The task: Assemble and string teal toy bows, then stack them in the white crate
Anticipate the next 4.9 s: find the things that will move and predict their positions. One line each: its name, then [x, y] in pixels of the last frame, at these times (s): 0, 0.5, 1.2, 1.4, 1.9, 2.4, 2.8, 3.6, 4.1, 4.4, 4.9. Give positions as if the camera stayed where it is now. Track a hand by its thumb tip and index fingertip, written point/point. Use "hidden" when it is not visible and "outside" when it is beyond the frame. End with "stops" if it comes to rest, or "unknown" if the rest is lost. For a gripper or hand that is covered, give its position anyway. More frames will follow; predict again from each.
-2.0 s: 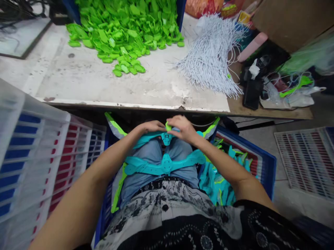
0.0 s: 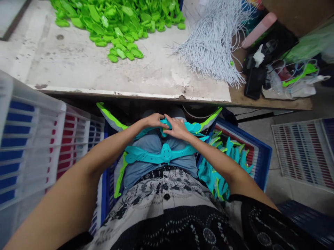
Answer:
teal and green toy bow: [166, 154] [166, 154] [166, 154] [166, 154] [166, 154] [166, 154] [166, 154] [167, 147] stops
small green plastic cap: [165, 130] [166, 127] [165, 130] [165, 131] [165, 134] [162, 138] [162, 121] [167, 123] stops
small green plastic cap: hidden hidden hidden hidden hidden [136, 50] [152, 72] [169, 149] [167, 149] [167, 149] [169, 146]
left hand: [168, 128]/[164, 125] [167, 130]/[164, 125] [168, 125]/[165, 126] [167, 129]/[163, 126] [168, 130]/[164, 125] [168, 137]/[166, 127] [158, 128]/[168, 122] [167, 144]/[164, 147] [170, 147]/[164, 146] [169, 145]/[163, 146] [167, 159]/[170, 143]
right hand: [164, 131]/[165, 115] [165, 134]/[164, 125] [165, 132]/[164, 124] [164, 132]/[166, 115] [166, 132]/[166, 122] [135, 52]/[136, 49] [156, 68]/[151, 70] [171, 153]/[168, 151] [169, 152]/[166, 150] [166, 152]/[166, 137] [155, 80]/[151, 75]

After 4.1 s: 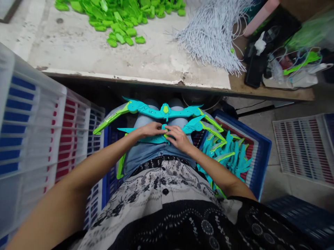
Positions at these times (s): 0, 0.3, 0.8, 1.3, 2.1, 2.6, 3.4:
teal and green toy bow: [165, 135] [165, 134] [167, 135] [159, 147] [165, 135] stops
small green plastic cap: [166, 135] [166, 136] [168, 133] [159, 141] hidden hidden hidden
small green plastic cap: hidden hidden hidden [156, 58] [165, 105] [165, 135] [167, 142]
left hand: [169, 133]/[163, 133] [168, 132]/[162, 133] [165, 147]/[169, 130] [155, 153]/[161, 140] [167, 125]/[162, 132] [169, 128]/[166, 134] [169, 141]/[166, 133]
right hand: [167, 138]/[165, 136] [165, 139]/[165, 125] [154, 64]/[150, 60] [156, 49]/[154, 54] [165, 108]/[163, 104] [168, 140]/[164, 137] [166, 144]/[168, 132]

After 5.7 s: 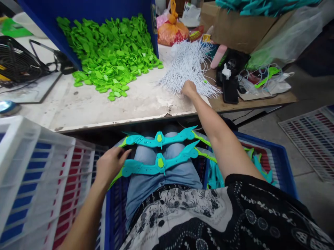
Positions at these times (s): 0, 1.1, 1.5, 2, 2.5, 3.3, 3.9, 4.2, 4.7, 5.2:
teal and green toy bow: [160, 164] [160, 164] [160, 165] [160, 172] stops
small green plastic cap: [160, 162] [160, 162] [159, 164] [160, 170] stops
white elastic string: hidden [192, 118] [191, 120] [203, 172] [169, 186] [174, 184] stops
white elastic string: hidden [196, 115] [196, 116] [195, 116] [199, 122] [196, 119] [195, 118] [182, 138] [182, 155] [152, 164]
left hand: [129, 150]/[124, 153] [208, 170]/[208, 172] [221, 167]/[222, 167] [206, 175]/[200, 178] [137, 202]/[135, 203] [195, 150]/[195, 150] [210, 148]/[210, 149] [158, 133]/[157, 137] [146, 163]/[143, 153] [103, 159]/[106, 158]
right hand: [180, 90]/[183, 88] [228, 163]/[226, 163] [224, 164]/[223, 165] [226, 163]/[225, 164] [229, 161]/[229, 162] [216, 140]/[215, 142] [213, 145]/[212, 143] [212, 146]/[218, 136] [160, 148]/[157, 143] [150, 147]/[144, 141]

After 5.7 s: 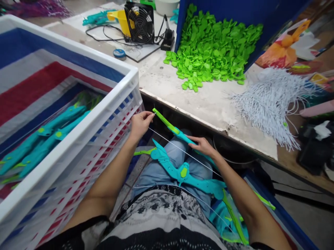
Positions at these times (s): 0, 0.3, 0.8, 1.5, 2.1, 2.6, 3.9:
teal and green toy bow: [194, 144] [193, 144] [189, 142] [193, 147] [196, 149] [195, 143] [201, 147]
white elastic string: [190, 156] [190, 154] [183, 147] [191, 150] [212, 183] [208, 178] [197, 177]
left hand: [154, 115]/[155, 116] [155, 113]/[155, 115] [163, 113]/[160, 113] [166, 124]/[166, 124] [165, 126]/[166, 126] [170, 124]/[167, 125] unknown
right hand: [190, 145]/[186, 137] [189, 144]/[185, 136] [178, 126]/[174, 120] [175, 112]/[174, 114] [169, 129]/[167, 130] [170, 123]/[163, 121] [181, 132]/[180, 130]

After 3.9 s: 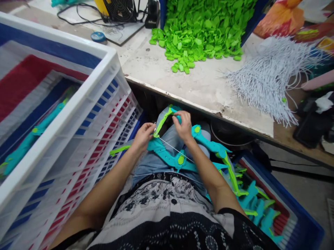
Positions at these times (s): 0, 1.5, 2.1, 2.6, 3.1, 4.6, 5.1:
teal and green toy bow: [196, 132] [187, 149] [196, 147] [212, 132] [201, 134] [192, 136] [192, 136]
teal and green toy bow: [180, 161] [180, 161] [180, 161] [182, 164] [184, 165] [188, 171] [190, 170]
white elastic string: [175, 174] [175, 174] [175, 174] hidden hidden [157, 203] [161, 187]
white elastic string: [190, 160] hidden hidden [192, 141] [180, 150] [184, 186] [184, 186]
right hand: [172, 118]/[172, 116] [162, 113]/[165, 123] [170, 135]/[175, 115] [198, 128]/[203, 106] [175, 124]/[184, 108] [155, 155]/[149, 141] [155, 154]/[150, 141]

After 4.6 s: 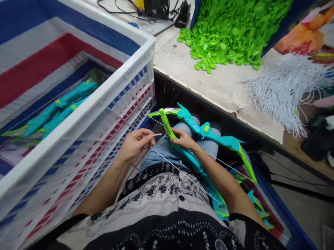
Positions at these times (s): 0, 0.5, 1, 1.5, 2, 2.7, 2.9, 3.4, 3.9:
teal and green toy bow: [195, 164] [195, 162] [194, 161] [191, 167] [190, 161] [191, 154] [191, 156] [200, 163] [211, 168]
white elastic string: [180, 171] [183, 161] [187, 163] [187, 163] [187, 162] [188, 160] [187, 158] [193, 162] [195, 162]
left hand: [157, 136]/[156, 136] [160, 115]/[159, 118] [162, 114]/[160, 116] [163, 110]/[161, 111] [159, 115]/[159, 115] [161, 100]/[159, 102] [162, 105]/[160, 111] [163, 105]/[160, 109] [169, 111]/[167, 111]
right hand: [170, 140]/[165, 128] [170, 139]/[165, 127] [169, 139]/[165, 128] [169, 120]/[166, 113] [173, 101]/[173, 105] [160, 113]/[159, 115] [162, 110]/[161, 113] [163, 109]/[158, 101] [168, 108]/[165, 111]

